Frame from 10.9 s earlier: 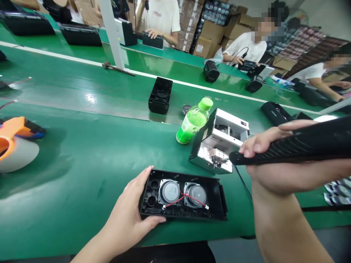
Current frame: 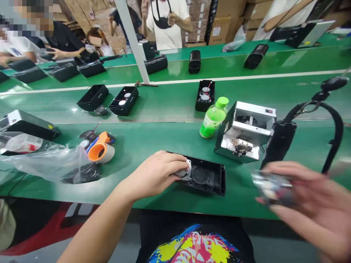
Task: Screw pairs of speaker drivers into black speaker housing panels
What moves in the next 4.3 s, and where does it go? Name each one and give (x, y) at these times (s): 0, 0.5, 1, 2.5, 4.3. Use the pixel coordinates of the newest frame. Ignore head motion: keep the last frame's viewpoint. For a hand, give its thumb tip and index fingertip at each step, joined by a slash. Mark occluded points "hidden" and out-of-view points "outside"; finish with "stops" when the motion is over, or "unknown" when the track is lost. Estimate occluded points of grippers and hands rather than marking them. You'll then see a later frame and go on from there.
black speaker housing panel: (197, 175) (190, 172) (189, 170) (191, 171) (195, 172)
round speaker driver with red wire: (273, 189) (204, 178) (205, 182) (202, 181) (201, 181)
left hand: (176, 175)/(187, 169) (178, 170)/(186, 171) (179, 170)/(183, 164) (179, 173)/(183, 165) (172, 186)/(180, 151)
right hand: (255, 195)/(251, 172) (205, 180)/(201, 169) (204, 183)/(202, 170) (205, 184)/(200, 169) (251, 171)/(255, 160)

